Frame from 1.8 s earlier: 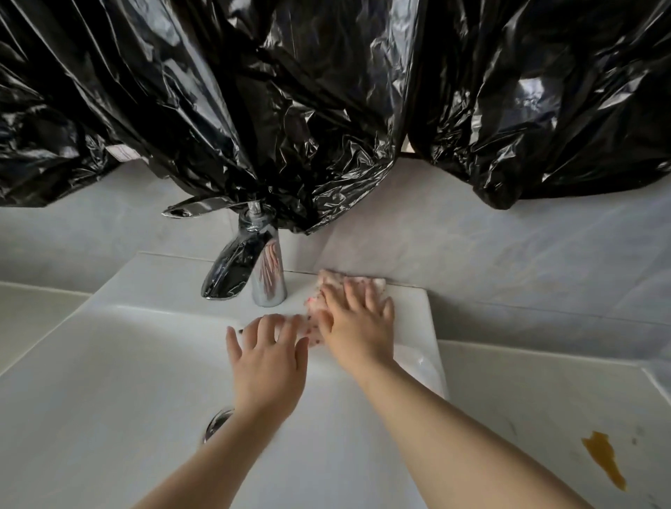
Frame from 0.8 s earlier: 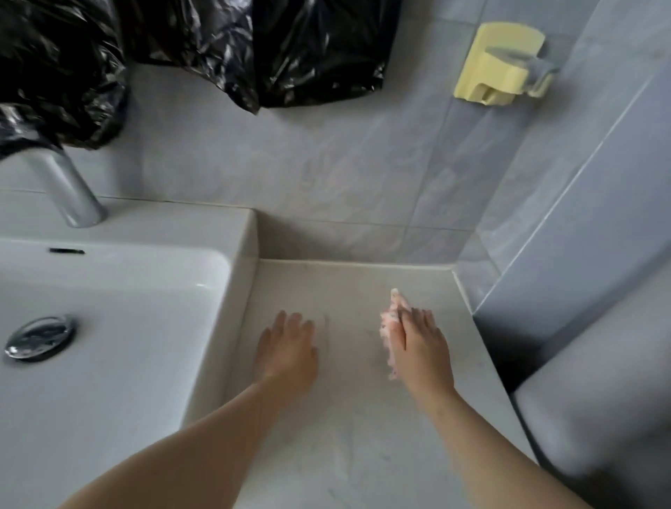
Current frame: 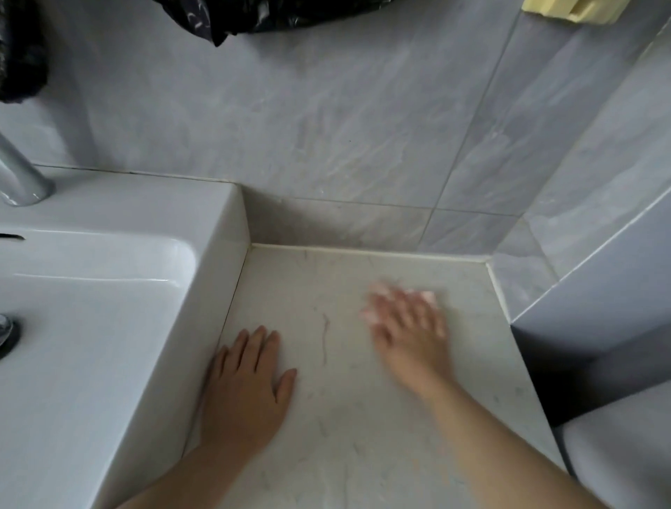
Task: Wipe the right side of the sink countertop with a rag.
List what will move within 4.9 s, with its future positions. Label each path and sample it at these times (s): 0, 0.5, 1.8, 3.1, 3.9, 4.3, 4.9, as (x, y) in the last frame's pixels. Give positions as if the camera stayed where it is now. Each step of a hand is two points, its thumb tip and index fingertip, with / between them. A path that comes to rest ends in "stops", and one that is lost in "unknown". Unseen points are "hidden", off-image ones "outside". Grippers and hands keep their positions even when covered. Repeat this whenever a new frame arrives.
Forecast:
pink patterned rag: (403, 311) (333, 289) (307, 278) (330, 293) (399, 325) (427, 362) (403, 322)
left hand: (287, 363)/(268, 353) (285, 366)/(263, 347) (281, 374)/(245, 355) (282, 373)/(247, 353) (282, 371)/(247, 348) (275, 379)/(250, 358) (254, 409)/(238, 391)
right hand: (378, 326)/(378, 303) (333, 291)/(330, 263) (289, 280)/(292, 257) (305, 299)/(306, 271) (398, 328)/(398, 292) (421, 374)/(417, 329) (366, 325)/(373, 289)

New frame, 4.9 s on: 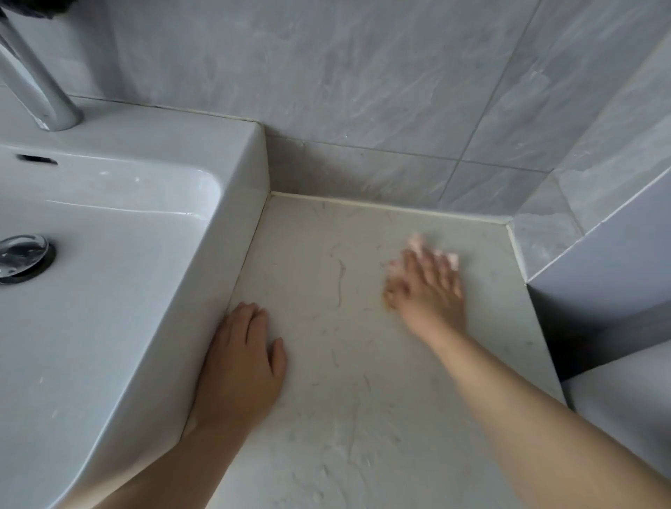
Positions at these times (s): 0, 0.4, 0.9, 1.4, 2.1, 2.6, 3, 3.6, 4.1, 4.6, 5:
pink patterned rag: (419, 273) (277, 259) (380, 282) (468, 306) (473, 311) (489, 308) (490, 334) (450, 302) (426, 309) (333, 298) (298, 302)
left hand: (272, 338)/(257, 325) (261, 338)/(257, 333) (280, 340)/(264, 320) (278, 339)/(263, 320) (278, 340)/(264, 323) (279, 340)/(263, 322) (280, 360)/(262, 334) (281, 376)/(262, 343) (281, 377)/(255, 341) (275, 391)/(253, 361) (274, 390)/(250, 366)
right hand: (383, 274)/(392, 241) (272, 266)/(275, 228) (356, 290)/(365, 256) (429, 325)/(437, 296) (448, 314)/(459, 283) (464, 314)/(472, 284) (469, 334)/(477, 304) (406, 318)/(414, 284) (396, 323)/(407, 289) (300, 306)/(305, 267) (293, 311)/(287, 275)

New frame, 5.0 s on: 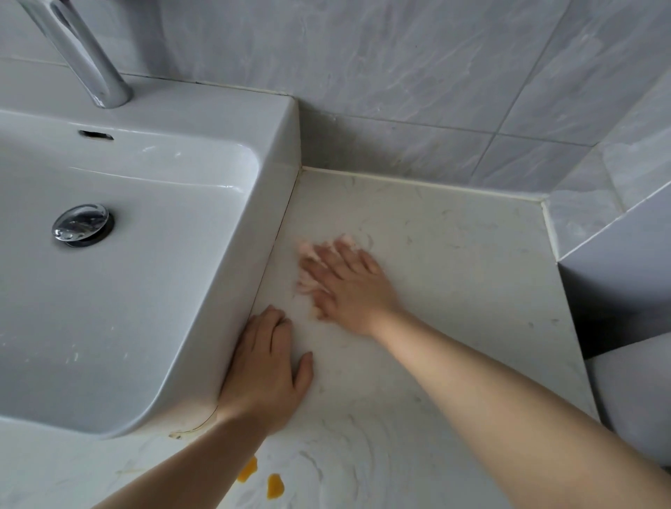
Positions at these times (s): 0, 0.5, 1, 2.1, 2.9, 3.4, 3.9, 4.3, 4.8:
pink patterned rag: (326, 273) (273, 231) (272, 273) (416, 283) (516, 318) (445, 357) (427, 383) (419, 376) (298, 298)
left hand: (304, 350)/(282, 329) (304, 350)/(283, 327) (304, 351)/(284, 332) (305, 351)/(282, 330) (306, 346)/(284, 317) (311, 353)/(286, 317) (305, 351)/(283, 334) (301, 373)/(281, 354) (289, 399)/(277, 377)
right hand: (322, 281)/(316, 247) (279, 195)/(264, 197) (268, 228)/(259, 233) (395, 295)/(394, 277) (481, 316)/(486, 291) (419, 377)/(416, 346) (401, 406)/(395, 373) (393, 404)/(394, 369) (269, 307)/(267, 276)

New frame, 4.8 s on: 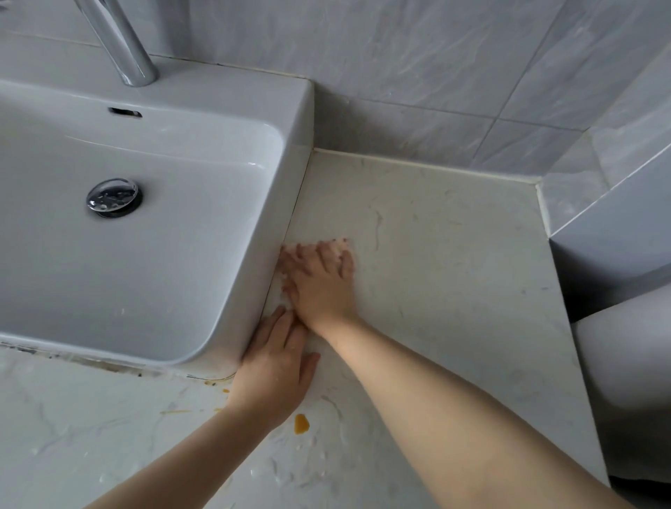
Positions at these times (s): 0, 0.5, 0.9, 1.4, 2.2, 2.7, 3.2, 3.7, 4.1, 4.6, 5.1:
pink patterned rag: (315, 268) (436, 306) (480, 321) (480, 373) (558, 334) (479, 345) (394, 412) (430, 393) (426, 387) (345, 327) (375, 345)
left hand: (311, 353)/(298, 337) (311, 357)/(299, 336) (310, 362)/(298, 342) (327, 357)/(315, 311) (326, 358)/(316, 312) (326, 358)/(316, 312) (283, 433)/(280, 379) (189, 455)/(172, 384) (186, 448)/(169, 383) (177, 450)/(172, 380) (175, 451)/(173, 382)
right hand: (290, 274)/(286, 247) (402, 318)/(406, 292) (442, 323)/(450, 298) (454, 390)/(448, 358) (512, 341)/(515, 315) (447, 354)/(449, 322) (375, 433)/(376, 394) (400, 398)/(413, 368) (391, 394)/(410, 364) (300, 332)/(320, 295) (349, 358)/(352, 325)

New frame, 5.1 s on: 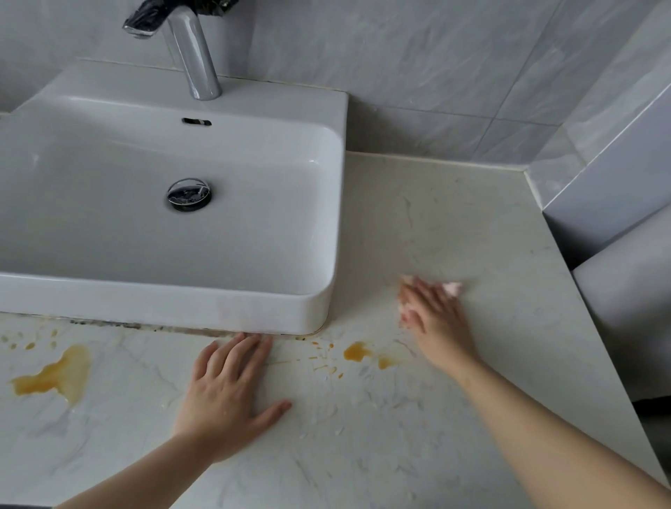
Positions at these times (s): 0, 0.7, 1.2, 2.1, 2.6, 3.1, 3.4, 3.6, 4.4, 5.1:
pink patterned rag: (427, 299) (389, 343) (372, 347) (479, 374) (575, 406) (624, 420) (543, 435) (597, 433) (449, 433) (573, 373)
left hand: (288, 391)/(262, 345) (288, 391)/(263, 343) (289, 397)/(261, 346) (289, 392)/(268, 364) (304, 392)/(274, 350) (306, 392)/(274, 355) (305, 393)/(275, 359) (307, 396)/(274, 360) (311, 399)/(277, 359) (312, 400)/(277, 357)
right hand: (407, 311)/(402, 288) (349, 360)/(353, 334) (338, 361)/(345, 334) (423, 386)/(430, 357) (544, 408)/(545, 375) (590, 429)/(582, 396) (525, 451)/(506, 411) (567, 440)/(564, 405) (441, 456)/(428, 417) (544, 394)/(535, 357)

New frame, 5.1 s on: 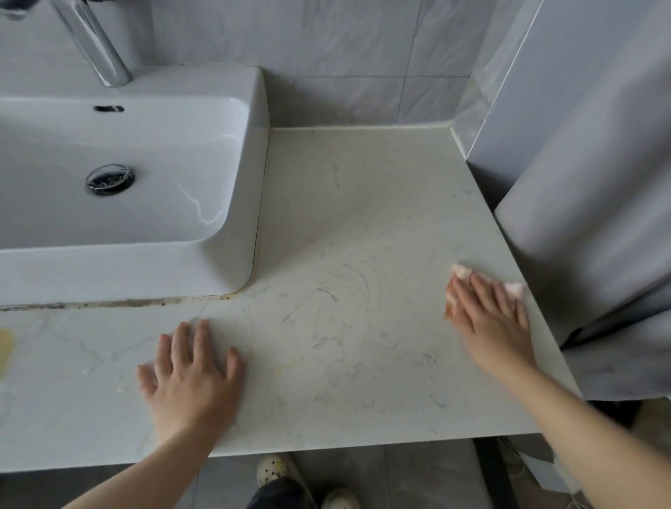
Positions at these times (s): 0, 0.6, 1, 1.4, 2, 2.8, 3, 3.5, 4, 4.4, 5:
pink patterned rag: (481, 294) (404, 343) (268, 365) (211, 370) (225, 369) (279, 316) (149, 341) (150, 367) (143, 386) (167, 375) (199, 345)
left hand: (231, 350)/(201, 318) (224, 350)/(205, 326) (123, 403)/(128, 346) (121, 406)/(131, 356) (112, 407)/(128, 353) (88, 416)/(95, 346) (88, 414)/(95, 347) (92, 424)/(95, 347) (90, 415)/(97, 354) (86, 411)/(95, 362) outside
right hand: (454, 316)/(452, 289) (400, 347)/(396, 323) (259, 374)/(271, 349) (202, 379)/(220, 350) (175, 401)/(197, 363) (233, 318)/(258, 291) (132, 364)/(147, 335) (126, 394)/(136, 355) (139, 405)/(147, 361) (134, 408)/(153, 366) (153, 357)/(190, 324)

